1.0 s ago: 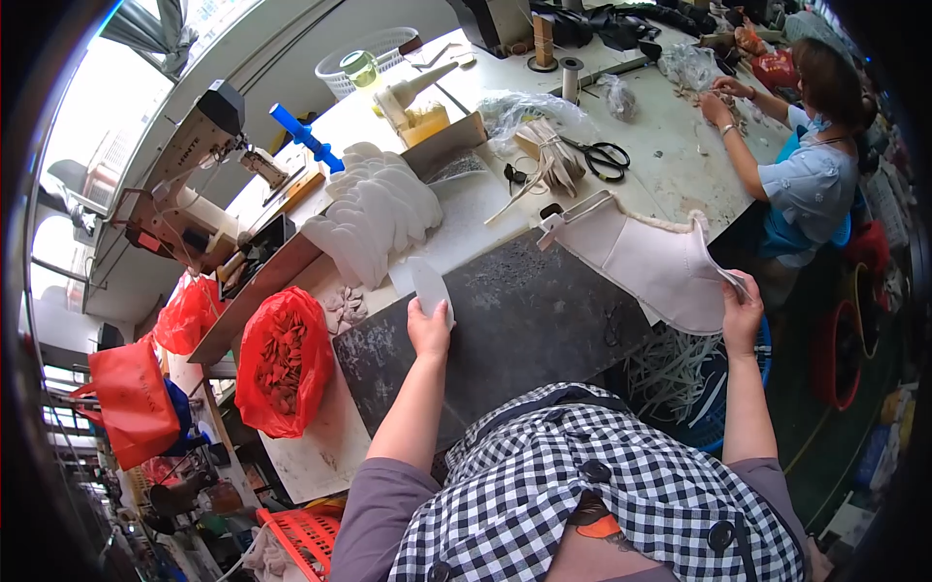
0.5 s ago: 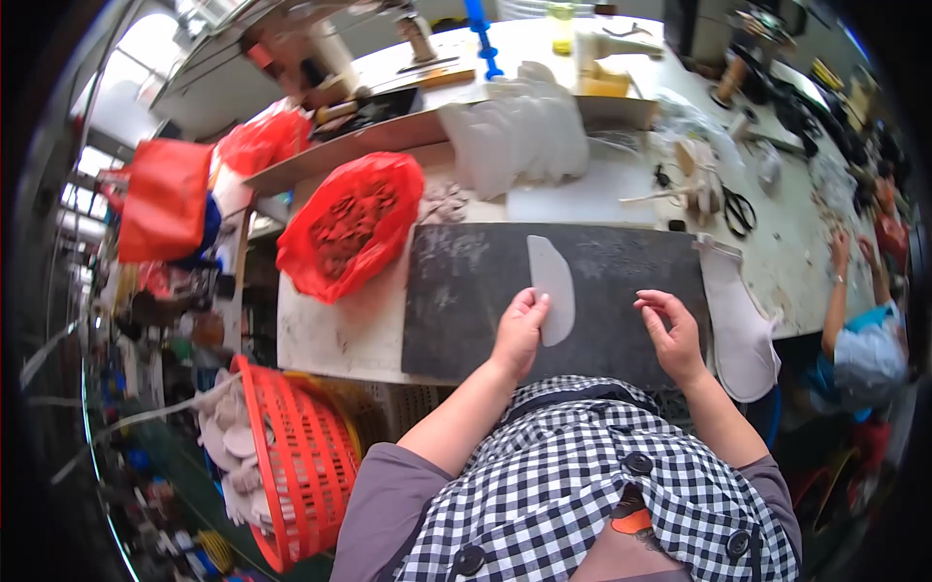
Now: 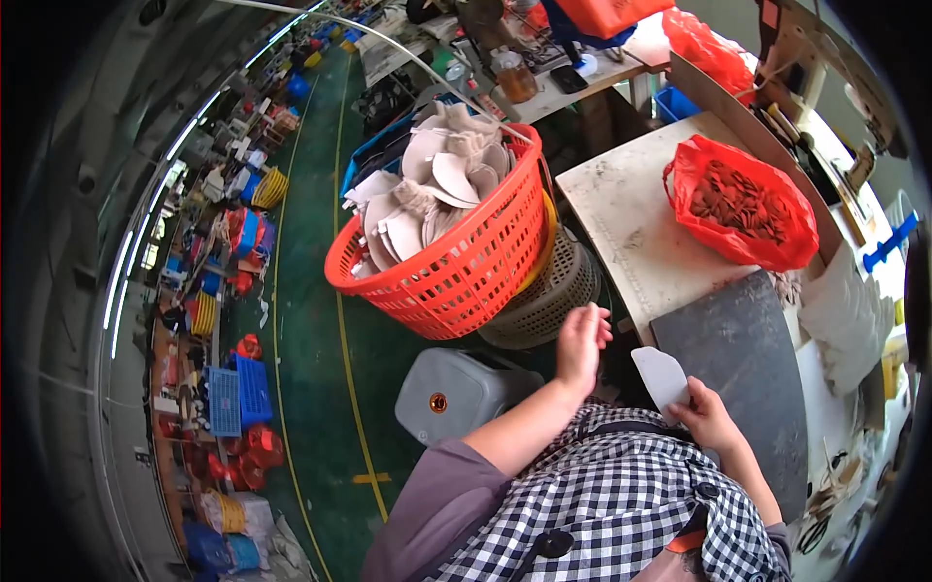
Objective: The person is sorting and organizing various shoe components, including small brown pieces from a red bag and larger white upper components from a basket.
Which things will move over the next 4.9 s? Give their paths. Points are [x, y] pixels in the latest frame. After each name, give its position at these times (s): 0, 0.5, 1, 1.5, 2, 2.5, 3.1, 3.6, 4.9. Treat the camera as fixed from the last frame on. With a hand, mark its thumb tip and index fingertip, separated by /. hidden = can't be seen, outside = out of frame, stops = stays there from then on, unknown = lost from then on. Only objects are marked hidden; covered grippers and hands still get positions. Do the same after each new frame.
flat white half-moon insert: [661, 378] [703, 359] [708, 373] [709, 375] [711, 376] [707, 368] [696, 349] [746, 435] [803, 356]
stack of white shoe uppers: [466, 143] [466, 143] [466, 143] [469, 143] [474, 146] [454, 132] [397, 172] [677, 275] [762, 287]
left hand: [598, 306]/[610, 317] [419, 156]/[413, 162] [441, 140]/[439, 108] [451, 172]/[444, 144] [455, 174]/[453, 160] [441, 155]/[438, 142] [344, 188]/[359, 157] [696, 259]/[681, 247] [729, 349]/[762, 319]
right hand: [675, 407]/[680, 399] [701, 384]/[703, 380] [701, 398]/[705, 394] [701, 398]/[706, 396] [701, 400]/[706, 397] [699, 394]/[703, 390] [692, 376]/[694, 370] [728, 449]/[730, 445] [789, 382]/[799, 371]

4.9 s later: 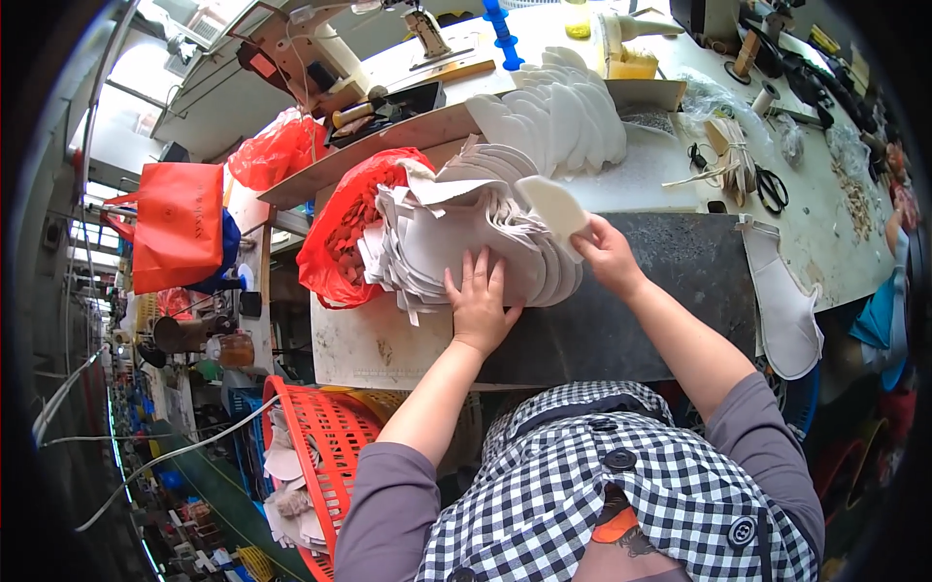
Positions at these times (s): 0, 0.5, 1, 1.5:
flat white half-moon insert: [553, 211] [648, 291] [625, 291] [658, 284]
white shoe upper: hidden [463, 249] [463, 249] [488, 234]
left hand: [515, 301]/[495, 257] [462, 296]/[470, 274] [433, 287]/[436, 282] [455, 261]/[464, 248]
right hand: [573, 238]/[568, 219] [654, 314]/[649, 308] [637, 316]/[630, 307] [663, 310]/[656, 304]

